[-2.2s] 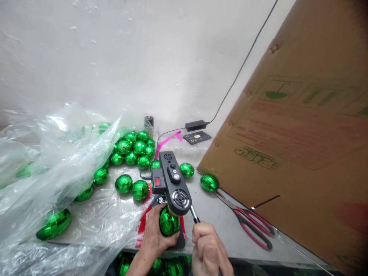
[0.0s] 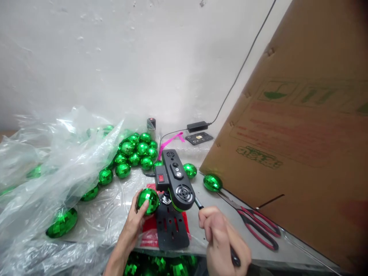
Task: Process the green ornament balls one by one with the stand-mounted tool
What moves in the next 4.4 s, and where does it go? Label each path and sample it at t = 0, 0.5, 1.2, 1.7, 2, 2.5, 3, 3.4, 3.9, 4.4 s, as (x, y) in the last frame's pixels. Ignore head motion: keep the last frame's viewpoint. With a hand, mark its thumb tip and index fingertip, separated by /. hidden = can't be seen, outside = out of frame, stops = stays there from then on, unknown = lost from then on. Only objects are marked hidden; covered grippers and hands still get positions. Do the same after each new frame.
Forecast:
green faceted ornament ball: (148, 202) (169, 218) (170, 220) (173, 222) stops
metal press lever with black grip: (217, 232) (219, 235) (218, 235) (217, 236) (213, 240) (213, 239) (212, 239) (212, 239) (211, 240) (205, 241)
left hand: (146, 196)/(144, 189) (170, 226)/(160, 204) (172, 234)/(165, 207) (175, 233)/(166, 207) stops
right hand: (215, 215)/(208, 248) (213, 215)/(199, 237) (214, 220)/(202, 245) (214, 221)/(203, 247) (214, 227)/(204, 255) (214, 227)/(205, 256) (213, 229)/(203, 257) (215, 227)/(203, 257) (214, 228)/(201, 256) (211, 234)/(196, 257)

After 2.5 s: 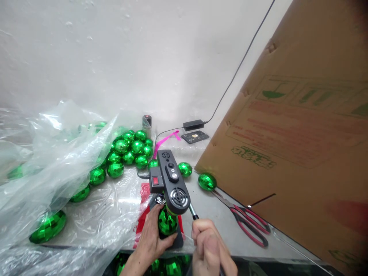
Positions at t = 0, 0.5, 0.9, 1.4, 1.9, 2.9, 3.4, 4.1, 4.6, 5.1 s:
green faceted ornament ball: (115, 170) (115, 170) (115, 170) (115, 170) (115, 170) (115, 170) (118, 169) (141, 204) (162, 218) (168, 221)
metal press lever with black grip: (206, 242) (206, 242) (206, 242) (205, 243) (198, 244) (205, 235) (208, 236) (213, 237) (212, 240) (212, 240)
right hand: (208, 230)/(198, 260) (207, 232)/(196, 261) (209, 231)/(196, 262) (209, 231)/(194, 259) (205, 237)/(189, 260) (205, 229)/(195, 256) unknown

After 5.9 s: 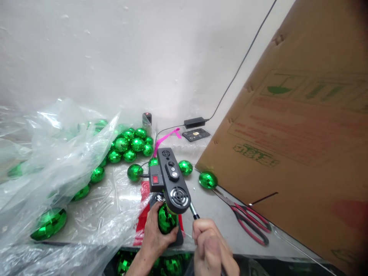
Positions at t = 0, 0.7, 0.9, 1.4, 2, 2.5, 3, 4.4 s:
green faceted ornament ball: (135, 172) (135, 172) (135, 172) (135, 172) (135, 172) (135, 172) (133, 172) (163, 220)
metal press lever with black grip: (207, 242) (206, 241) (206, 241) (205, 242) (199, 244) (203, 235) (203, 237) (213, 240)
right hand: (207, 230)/(196, 259) (208, 234)/(195, 257) (207, 234)/(195, 261) (203, 233)/(193, 255) (201, 238)/(189, 255) (204, 229)/(195, 258) (201, 229)/(192, 255) (211, 220)/(198, 251)

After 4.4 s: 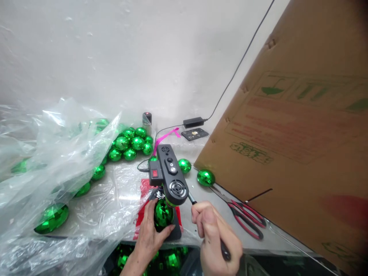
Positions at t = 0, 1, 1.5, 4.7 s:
green faceted ornament ball: (98, 172) (98, 172) (98, 172) (147, 208)
left hand: (167, 224)/(157, 200) (171, 224)/(162, 200) (170, 225)/(161, 200) (145, 204)/(144, 198)
right hand: (208, 209)/(195, 237) (207, 221)/(196, 248) (206, 223)/(192, 245) (206, 207)/(192, 235)

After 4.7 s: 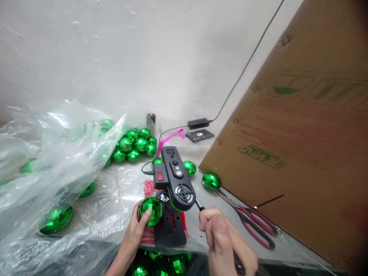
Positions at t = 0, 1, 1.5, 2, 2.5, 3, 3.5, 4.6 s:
green faceted ornament ball: (151, 212) (157, 213) (170, 217) stops
metal press lever with black grip: (220, 235) (218, 236) (219, 238) (216, 240) (212, 240) (213, 243) (212, 243) (210, 237)
left hand: (149, 207)/(148, 201) (149, 207)/(147, 201) (167, 221)/(159, 201) (173, 228)/(163, 203) (174, 227)/(164, 203) (175, 226)/(164, 204) (175, 227)/(163, 203) (175, 231)/(165, 204)
right hand: (216, 215)/(200, 244) (214, 218)/(199, 241) (211, 221)/(199, 244) (212, 226)/(201, 251) (213, 230)/(201, 259) (216, 233)/(201, 256) (217, 235)/(201, 260) (215, 232)/(200, 260)

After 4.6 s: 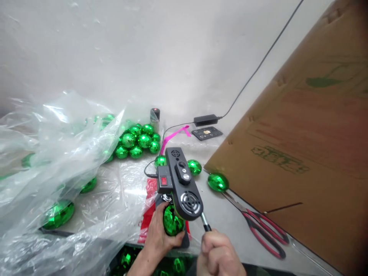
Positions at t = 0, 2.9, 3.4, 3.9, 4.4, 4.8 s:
green faceted ornament ball: hidden hidden (131, 177) (130, 176) (144, 208) (162, 213)
metal press lever with black grip: (217, 249) (216, 248) (216, 247) (215, 246) (229, 251) (231, 256)
large clear plastic bag: (59, 172) hidden (4, 195) stops
right hand: (223, 244)/(205, 272) (212, 238)/(204, 267) unknown

